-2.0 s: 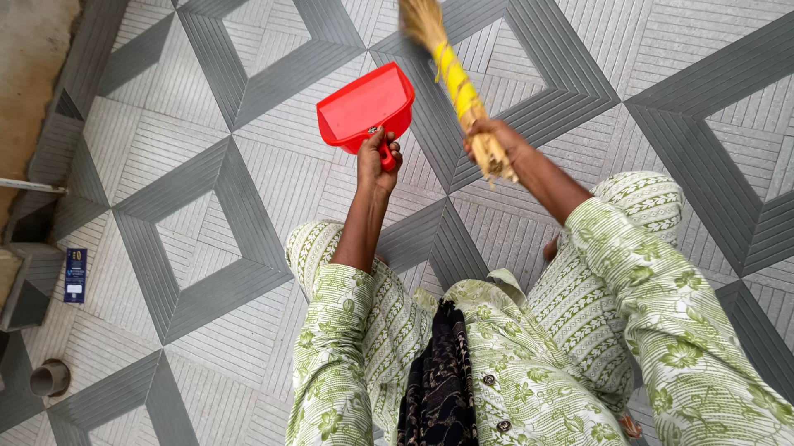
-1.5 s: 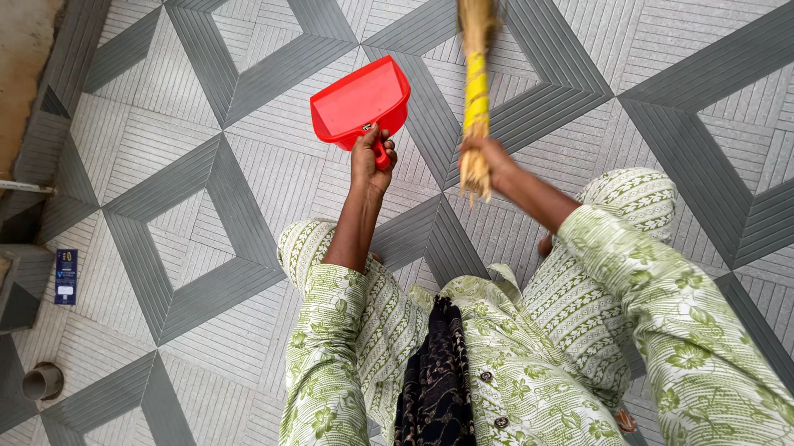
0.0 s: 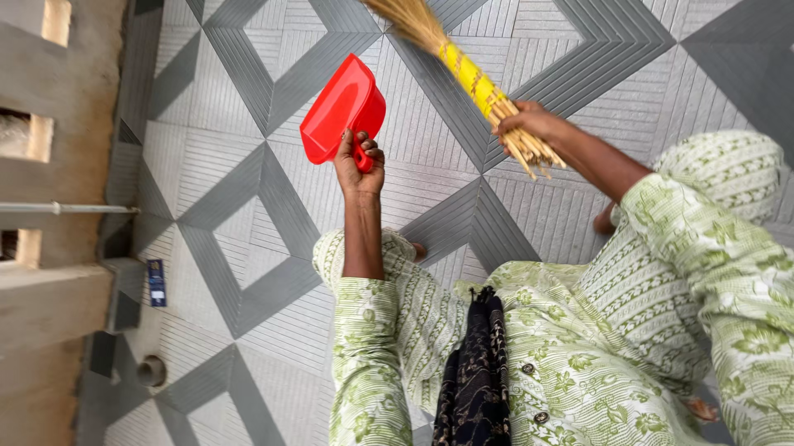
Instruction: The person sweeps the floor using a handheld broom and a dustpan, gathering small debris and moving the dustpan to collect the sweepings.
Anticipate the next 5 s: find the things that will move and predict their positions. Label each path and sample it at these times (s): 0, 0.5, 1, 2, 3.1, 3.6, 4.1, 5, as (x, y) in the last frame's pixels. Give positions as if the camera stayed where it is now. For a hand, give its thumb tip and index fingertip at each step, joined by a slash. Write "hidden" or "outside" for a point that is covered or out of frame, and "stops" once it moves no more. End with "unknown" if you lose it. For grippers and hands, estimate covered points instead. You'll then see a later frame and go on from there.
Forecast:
red plastic dustpan: (344, 111) (353, 81) (351, 108) (347, 121) (370, 120) (370, 118) (380, 106) (359, 115)
straw hand broom with yellow wrap: (452, 59) (419, 127) (417, 191) (550, 23) outside (680, 27) (524, 37) outside
left hand: (344, 129)/(352, 129) (362, 124)/(368, 122) (354, 131)/(360, 127) (341, 137)/(349, 137) (368, 136)/(374, 133) (368, 135)/(375, 133) (381, 119)/(385, 119) (362, 128)/(368, 127)
right hand: (497, 131)/(495, 118) (502, 185)/(480, 135) (528, 191)/(484, 172) (638, 130)/(649, 84) (709, 92)/(692, 94) (601, 97)/(597, 103) (496, 130)/(500, 123) outside

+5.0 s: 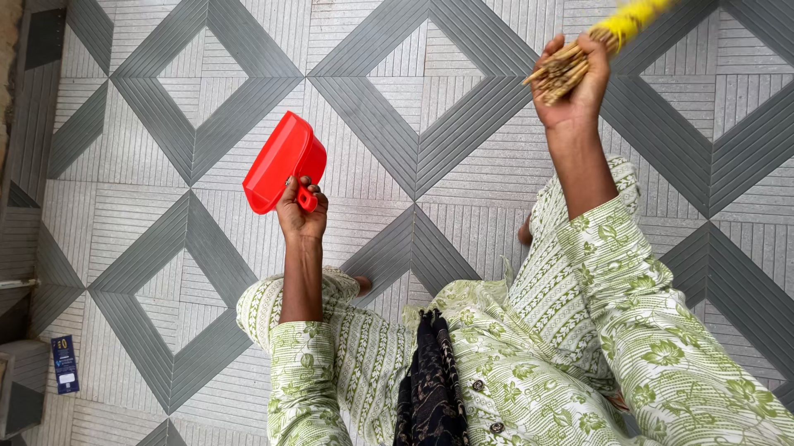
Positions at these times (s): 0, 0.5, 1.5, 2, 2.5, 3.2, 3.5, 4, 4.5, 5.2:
red plastic dustpan: (285, 164) (309, 140) (314, 144) (313, 148) (365, 143) (434, 49) (438, 80) (425, 76) (421, 70) (418, 96)
straw hand broom with yellow wrap: (643, 12) (650, 93) (419, 30) outside outside outside (770, 32) (603, 6) outside outside
left hand: (289, 176)/(296, 174) (313, 155)/(319, 152) (323, 155)/(328, 154) (320, 160)/(323, 159) (363, 151)/(371, 149) (455, 104)/(446, 106) (443, 109)/(445, 110) (435, 108)/(438, 110) (432, 103)/(435, 107) (427, 132)/(430, 133)
right hand: (582, 36)/(571, 34) (554, 45)/(546, 49) (455, 78)/(432, 89) (612, 17)/(572, 14) (759, 60)/(742, 61) (786, 53)/(775, 60) (696, 52)/(691, 56) (558, 78)/(550, 78) (684, 24)/(632, 21) outside

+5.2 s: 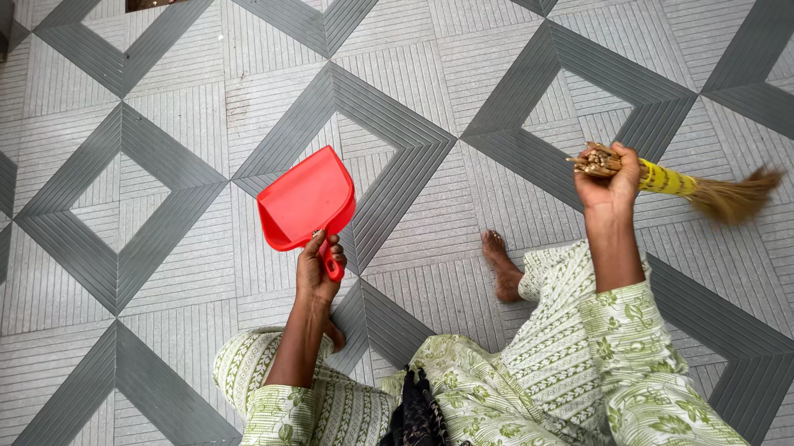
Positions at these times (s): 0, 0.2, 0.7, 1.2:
red plastic dustpan: (306, 201) (313, 197) (327, 188) (345, 185)
straw hand broom with yellow wrap: (677, 183) (677, 175) (604, 136) (524, 112)
left hand: (320, 232)/(324, 232) (326, 226)/(331, 228) (340, 219)/(344, 221) (351, 218)/(359, 220)
right hand: (618, 143)/(614, 145) (631, 139)/(627, 142) (556, 147)/(557, 146) (508, 164)/(499, 164)

